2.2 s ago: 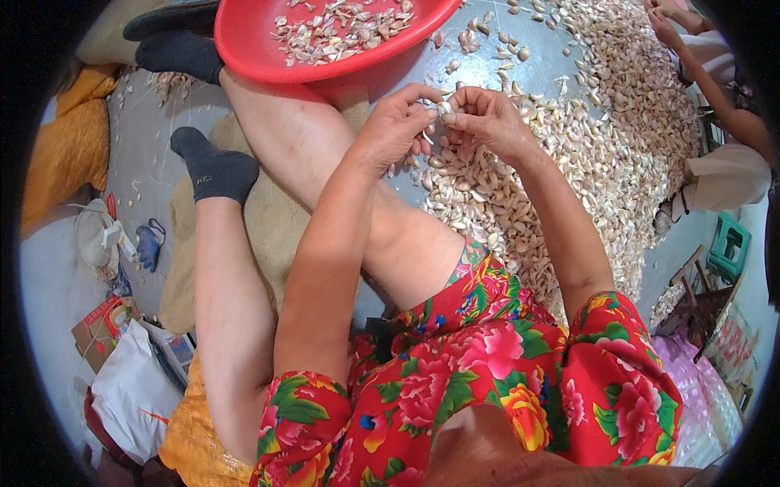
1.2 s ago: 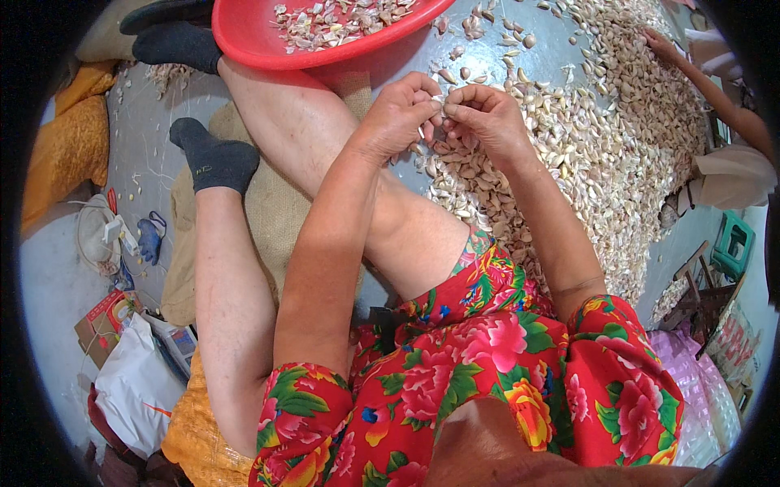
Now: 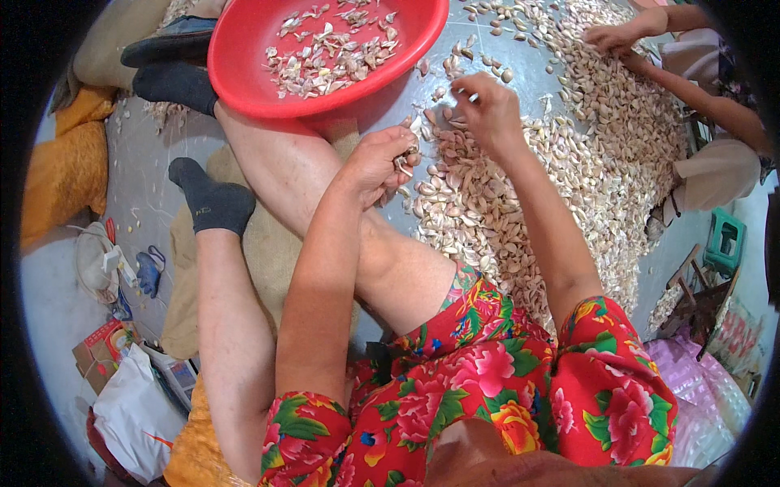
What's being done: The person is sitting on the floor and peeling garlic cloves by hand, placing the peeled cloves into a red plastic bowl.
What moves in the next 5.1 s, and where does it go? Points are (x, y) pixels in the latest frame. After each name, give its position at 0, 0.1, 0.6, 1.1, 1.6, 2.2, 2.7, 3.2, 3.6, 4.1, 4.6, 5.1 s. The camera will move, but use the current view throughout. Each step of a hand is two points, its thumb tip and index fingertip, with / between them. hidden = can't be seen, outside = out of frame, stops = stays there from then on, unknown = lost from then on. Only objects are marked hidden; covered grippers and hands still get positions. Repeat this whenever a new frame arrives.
handful of garlic scraps: (403, 161) (406, 159) (406, 168) (408, 181) (413, 202) hidden hidden hidden (408, 192) (407, 181) (389, 155) hidden
garlic clove: hidden hidden (462, 116) (453, 136) (437, 182) hidden hidden hidden hidden hidden hidden hidden
garlic clove: hidden hidden hidden hidden hidden hidden (454, 134) (436, 169) (435, 174) (447, 193) hidden hidden
left hand: (412, 134)/(416, 144) (414, 135)/(416, 144) (418, 147)/(419, 152) (430, 155)/(428, 165) (440, 184)/(435, 196) (436, 171)/(438, 176) (429, 157)/(431, 168) (434, 160)/(433, 169) (434, 169)/(430, 179) (430, 141)/(437, 165) (401, 108)/(406, 130) (365, 122)/(372, 117)
right hand: (452, 102)/(451, 89) (468, 75)/(462, 65) (468, 105)/(467, 96) (461, 137)/(463, 133) (439, 187)/(444, 179) (465, 128)/(461, 122) (460, 135)/(460, 128) (445, 172)/(442, 167) (437, 177)/(439, 163) (427, 182)/(425, 165) (487, 217)/(490, 203) (488, 152)/(483, 143)

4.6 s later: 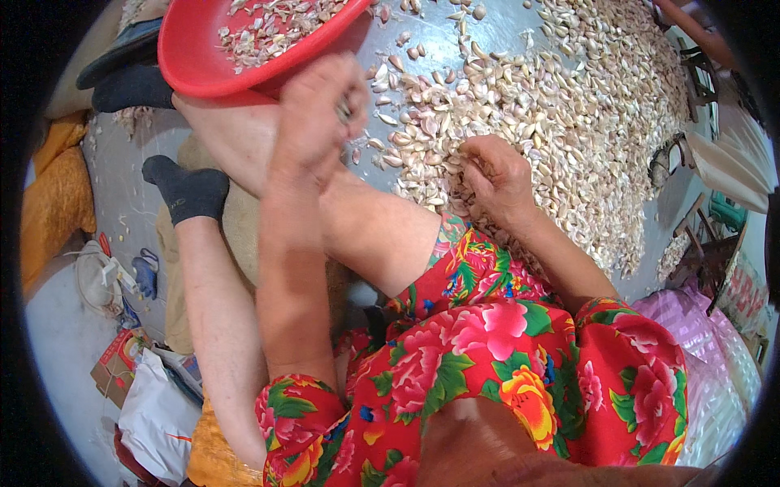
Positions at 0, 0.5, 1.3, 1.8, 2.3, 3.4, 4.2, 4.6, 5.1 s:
left hand: (349, 58)/(357, 81) (311, 82)/(319, 75) (426, 131)/(428, 126) (323, 101)/(326, 90) (301, 114)/(301, 108) (302, 110)/(302, 105) (297, 111)/(296, 104) stops
right hand: (470, 164)/(470, 148) (463, 94)/(455, 85) (439, 89)/(437, 84) (422, 73)/(417, 50) (449, 106)/(446, 96) (422, 108)/(400, 86) (482, 136)/(488, 131) (482, 110)/(478, 96) (475, 105)/(470, 94)

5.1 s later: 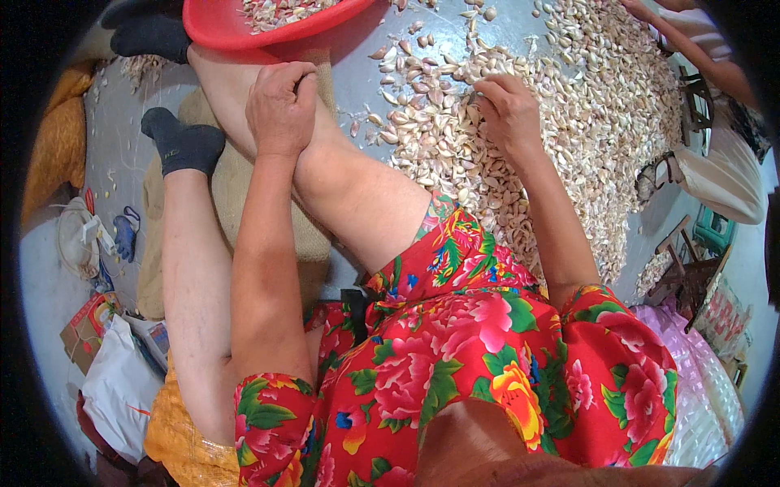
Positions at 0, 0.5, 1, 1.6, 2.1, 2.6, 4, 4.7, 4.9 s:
right hand: (482, 99)/(479, 88) (472, 87)/(470, 76) (481, 99)/(481, 90) (488, 105)/(485, 94) (451, 170)/(440, 142) (496, 121)/(501, 82) (454, 152)/(463, 110) (466, 187)/(461, 151) (498, 197)/(503, 165)

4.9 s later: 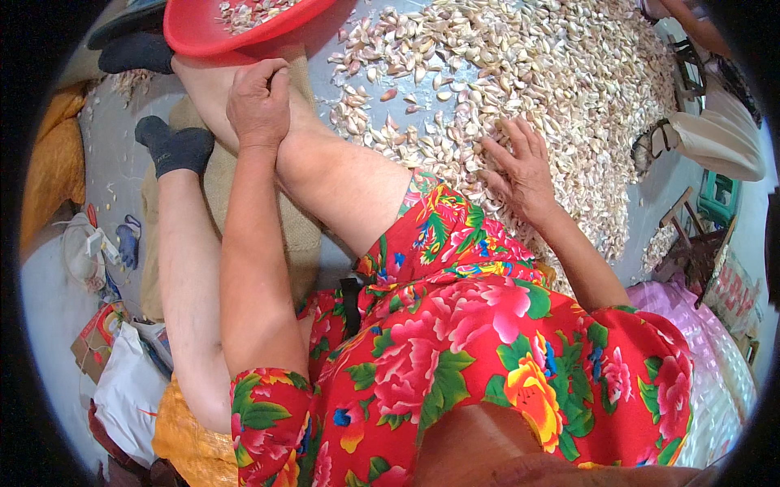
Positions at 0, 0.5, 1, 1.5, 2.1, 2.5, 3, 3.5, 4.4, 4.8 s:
garlic clove: hidden hidden hidden hidden hidden hidden hidden hidden outside (376, 81)
left hand: (283, 70)/(282, 64) (284, 74)/(283, 66) (295, 86)/(297, 78) (313, 106)/(318, 96) (343, 116)/(344, 105) (343, 117)/(345, 105) (343, 108)/(345, 91) (353, 90)/(343, 95) (360, 73)/(352, 75) (369, 100)/(364, 78)
right hand: (485, 173)/(487, 140) (486, 160)/(490, 126) (485, 150)/(488, 119) (486, 141)/(488, 112) (496, 136)/(500, 109) (501, 131)/(507, 105) (506, 141)/(512, 114) (460, 2)/(465, 1) outside (392, 76)/(396, 70)

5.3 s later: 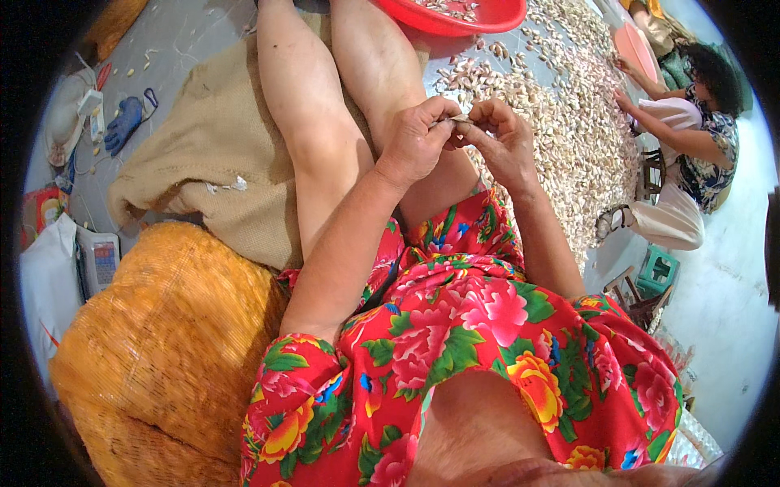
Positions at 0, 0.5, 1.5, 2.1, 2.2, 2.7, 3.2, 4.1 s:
garlic clove: (458, 119) (447, 117) (458, 121) (538, 4) hidden hidden hidden hidden
garlic clove: hidden hidden hidden hidden hidden (530, 61) (483, 101) (475, 109)
left hand: (454, 123)/(466, 116) (441, 116)/(450, 114) (449, 120)/(457, 124) (458, 108)/(458, 96) (466, 110)/(466, 101) (466, 105)/(464, 99) (472, 113)/(476, 102) (477, 108)/(474, 112)
right hand: (462, 124)/(470, 121) (454, 131)/(454, 123) (470, 120)/(470, 118) (538, 10)/(540, 6) (553, 36)/(554, 34) (535, 60)/(536, 60) (487, 106)/(483, 100) (479, 113)/(486, 95)

